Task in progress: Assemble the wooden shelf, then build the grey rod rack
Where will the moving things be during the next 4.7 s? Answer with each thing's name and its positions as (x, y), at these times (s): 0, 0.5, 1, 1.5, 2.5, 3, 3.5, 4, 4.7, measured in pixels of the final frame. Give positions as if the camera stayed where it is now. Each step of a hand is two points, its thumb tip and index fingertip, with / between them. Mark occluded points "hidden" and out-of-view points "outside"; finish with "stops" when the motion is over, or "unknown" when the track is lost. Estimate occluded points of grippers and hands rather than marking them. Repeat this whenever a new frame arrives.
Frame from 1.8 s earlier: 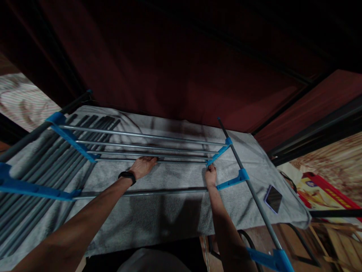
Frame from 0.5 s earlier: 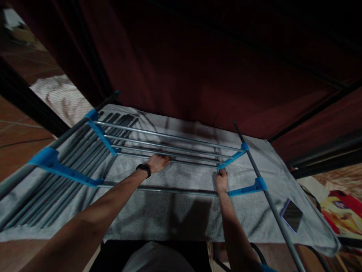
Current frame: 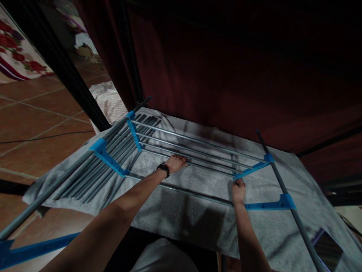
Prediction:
grey rod rack with blue connectors: (181, 180) (182, 180) (179, 175) (178, 173) (179, 178) (184, 174) (184, 173) (185, 173) (187, 170)
left hand: (187, 165)/(185, 163) (187, 164)/(184, 163) (187, 163)/(184, 161) (187, 165)/(187, 161) (121, 185)/(116, 179) (129, 170)/(128, 171) (133, 169)/(130, 171) (133, 167)/(131, 166) (136, 163)/(136, 163)
right hand: (234, 184)/(234, 180) (235, 185)/(235, 181) (235, 184)/(234, 178) (235, 184)/(234, 176) (187, 196)/(181, 191) (188, 194)/(183, 188) (213, 202)/(210, 194) (250, 206)/(250, 200) (249, 196)/(249, 193)

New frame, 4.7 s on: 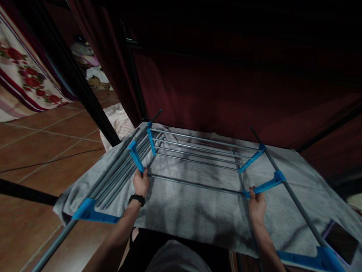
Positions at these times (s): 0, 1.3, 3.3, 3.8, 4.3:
left hand: (146, 171)/(146, 170) (158, 171)/(156, 169) unknown
right hand: (252, 191)/(252, 189) (226, 213)/(230, 203) (221, 212)/(218, 204) stops

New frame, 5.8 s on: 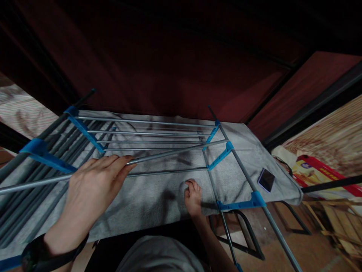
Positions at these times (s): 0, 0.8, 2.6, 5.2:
grey metal rod: (127, 162) (122, 174) (164, 190) (154, 193)
left hand: (133, 168)/(130, 160) (141, 175)/(140, 172) (150, 198)/(153, 195) (142, 199)/(148, 194)
right hand: (190, 191)/(185, 183) (191, 187)/(188, 182) (191, 189)/(190, 190) unknown

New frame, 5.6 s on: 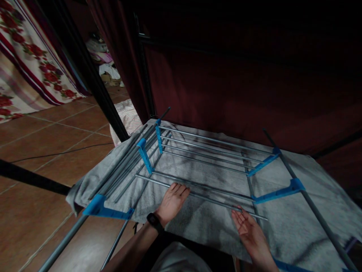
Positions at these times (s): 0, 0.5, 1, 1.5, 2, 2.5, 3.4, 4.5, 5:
grey metal rod: (196, 195) (196, 192) (195, 191) (196, 190) (203, 185) (204, 183) (200, 178) (210, 176) (210, 176)
left hand: (187, 196)/(191, 192) (178, 189)/(182, 186) (175, 189)/(176, 185) (175, 191)/(177, 185) (178, 188)/(178, 183) (179, 186)/(180, 181) (178, 181)/(180, 173) (176, 175)/(181, 170) (142, 168)/(130, 165)
right hand: (242, 212)/(241, 210) (246, 208)/(245, 208) (248, 205)/(247, 204) (251, 199)/(252, 203) (259, 189)/(259, 191) (264, 185)/(264, 185) (271, 186)/(272, 186) (240, 182)/(238, 179) (242, 182)/(241, 183)

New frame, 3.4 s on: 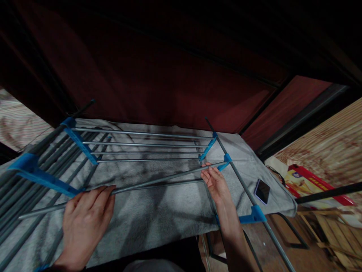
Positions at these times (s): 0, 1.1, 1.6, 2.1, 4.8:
grey metal rod: (143, 184) (156, 178) (157, 177) (154, 175) (155, 170)
left hand: (114, 198)/(117, 187) (109, 192)/(117, 183) (37, 205)/(3, 210) (5, 182)/(19, 187) outside/(31, 175)
right hand: (210, 169)/(211, 168) (186, 174)/(185, 172) (187, 173)/(187, 174) (188, 172)/(188, 173) (19, 189)/(30, 183)

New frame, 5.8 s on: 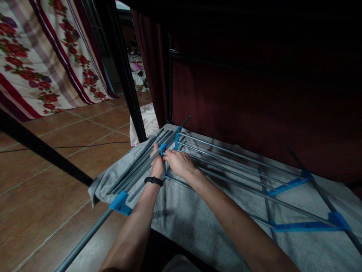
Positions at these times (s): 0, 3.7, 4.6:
grey rod rack with blue connectors: (211, 187) (221, 183) (216, 186)
grey metal rod: (232, 184) (223, 177) (230, 180)
left hand: (157, 144)/(161, 154) (166, 148)/(168, 151) (162, 156)/(161, 150)
right hand: (165, 158)/(166, 157) (243, 188)/(250, 191) (245, 195)/(243, 183)

